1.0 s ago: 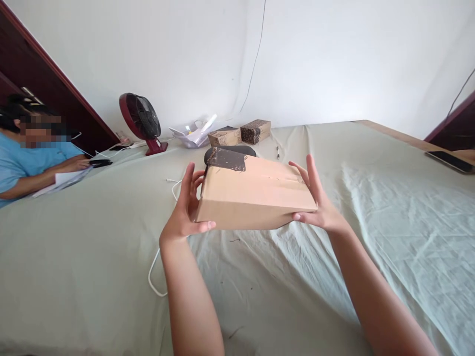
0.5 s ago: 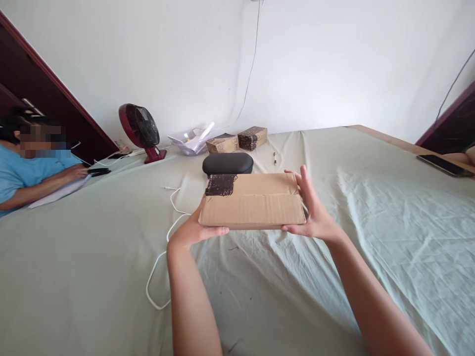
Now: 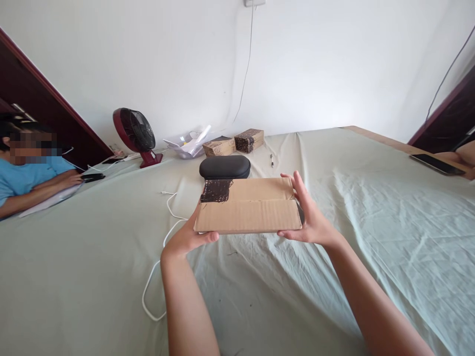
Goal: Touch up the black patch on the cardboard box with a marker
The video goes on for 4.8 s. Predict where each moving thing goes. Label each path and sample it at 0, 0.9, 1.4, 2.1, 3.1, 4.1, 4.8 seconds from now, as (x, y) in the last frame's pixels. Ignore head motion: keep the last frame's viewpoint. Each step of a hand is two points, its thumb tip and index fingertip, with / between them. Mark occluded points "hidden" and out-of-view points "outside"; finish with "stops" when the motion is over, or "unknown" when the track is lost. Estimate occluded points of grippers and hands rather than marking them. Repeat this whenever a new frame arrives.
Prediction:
cardboard box with black patch: (249, 205) (248, 205) (248, 202) (243, 207) (251, 197) (247, 226) (251, 222)
left hand: (220, 232)/(215, 195) (216, 222)/(210, 190) (220, 215)/(209, 187) (217, 207)/(211, 193) (224, 216)/(212, 196) (244, 242)/(234, 192) (228, 224)/(236, 195)
right hand: (275, 236)/(295, 170) (275, 236)/(295, 170) (272, 236)/(293, 169) (266, 241)/(288, 175) (284, 195)/(279, 197) unknown

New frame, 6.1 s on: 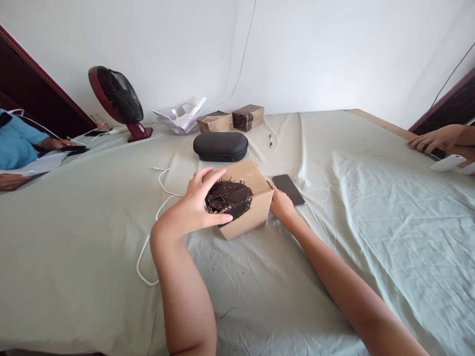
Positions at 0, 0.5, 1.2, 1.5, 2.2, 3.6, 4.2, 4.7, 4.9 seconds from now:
cardboard box with black patch: (239, 200) (239, 199) (226, 205) (230, 206) (227, 193) (232, 201) (223, 176) (238, 183) (241, 187)
black marker: (269, 187) (268, 189) (307, 183) (290, 214) (288, 221) (316, 209) (276, 191) (293, 183) (291, 196)
black marker cap: hidden hidden (264, 199) (264, 199) (264, 199) (264, 199) (264, 199) (275, 174) (267, 186)
left hand: (231, 215)/(227, 169) (230, 210)/(225, 171) (233, 195)/(212, 152) (239, 208)/(222, 159) (253, 197)/(234, 150) (238, 203)/(215, 151) (219, 188)/(177, 148) (227, 194)/(204, 154) (240, 192)/(218, 145)
right hand: (269, 194)/(267, 193) (270, 204)/(266, 198) (287, 172)/(285, 176) (266, 204)/(263, 198) (261, 206)/(252, 198) (281, 196)/(276, 195) (268, 192)/(268, 187) (277, 183)/(282, 175) (271, 193)/(277, 187)

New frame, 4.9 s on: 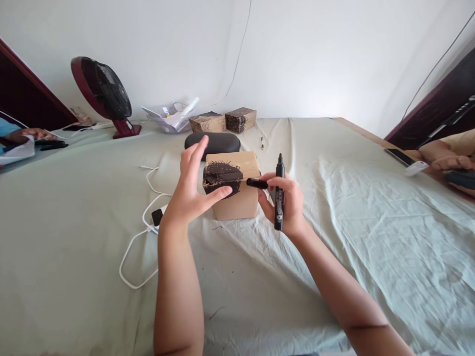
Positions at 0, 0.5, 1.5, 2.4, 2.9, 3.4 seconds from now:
cardboard box with black patch: (232, 185) (235, 186) (235, 186) (231, 185) (225, 159) (238, 168)
black marker: (279, 193) (306, 208) (301, 188) (260, 196) hidden hidden
black marker cap: (257, 183) (242, 184) (266, 180) hidden hidden hidden
left hand: (231, 190)/(210, 143) (236, 181)/(240, 178) (245, 188)/(247, 172) (210, 183)/(210, 185) (172, 169)/(166, 169) (204, 194)/(187, 155)
right hand: (261, 191)/(266, 185) (298, 201)/(280, 189) (290, 178)/(289, 181) (255, 205)/(250, 188) (270, 208)/(285, 150) (274, 201)/(301, 137)

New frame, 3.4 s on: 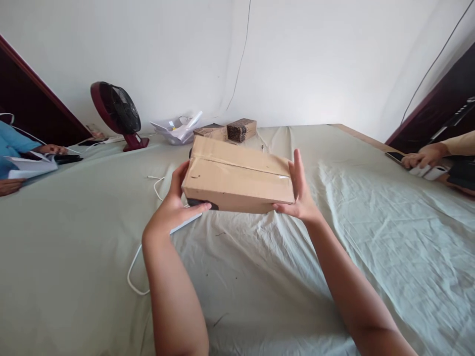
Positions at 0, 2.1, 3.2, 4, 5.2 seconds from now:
cardboard box with black patch: (239, 176) (241, 181) (230, 174) (246, 164) (249, 180)
dark smartphone: hidden (224, 214) (285, 196) (285, 211) hidden
left hand: (208, 201)/(192, 166) (229, 187)/(221, 162) (216, 185)/(207, 180) (213, 186)/(201, 181) unknown
right hand: (273, 205)/(296, 146) (226, 216)/(210, 213) (287, 192)/(290, 193) (265, 200)/(267, 169) (272, 218)/(298, 144)

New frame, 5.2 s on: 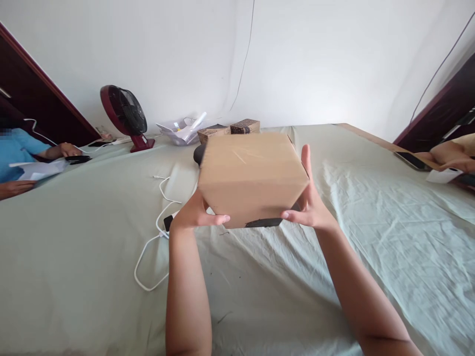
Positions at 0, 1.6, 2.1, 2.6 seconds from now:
cardboard box with black patch: (252, 180) (275, 174) (254, 164) (267, 175)
right hand: (275, 217)/(302, 144) (296, 175)/(296, 165) (261, 203)/(288, 162) (288, 181)/(272, 176)

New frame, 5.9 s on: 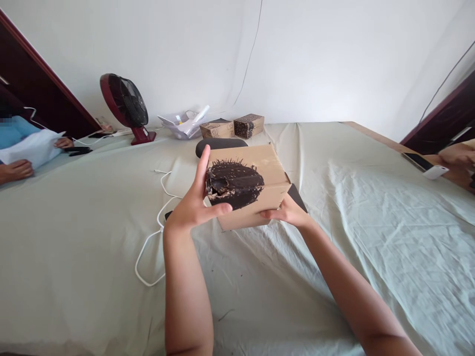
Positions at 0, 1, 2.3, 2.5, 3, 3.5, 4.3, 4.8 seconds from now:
cardboard box with black patch: (246, 186) (246, 181) (239, 186) (237, 194) (237, 193) (242, 193) (244, 194) (249, 186)
left hand: (233, 204)/(210, 143) (224, 197)/(214, 159) (232, 187)/(237, 185) (227, 182)/(238, 193) (221, 182)/(227, 174) (221, 182)/(225, 167) (215, 176)/(206, 161) (219, 199)/(210, 152)
right hand: (258, 214)/(258, 173) (265, 211)/(275, 157) (242, 219)/(259, 168) (240, 223)/(254, 171) (241, 221)/(256, 172) (248, 211)/(263, 169) (265, 198)/(265, 168) (280, 190)/(267, 165)

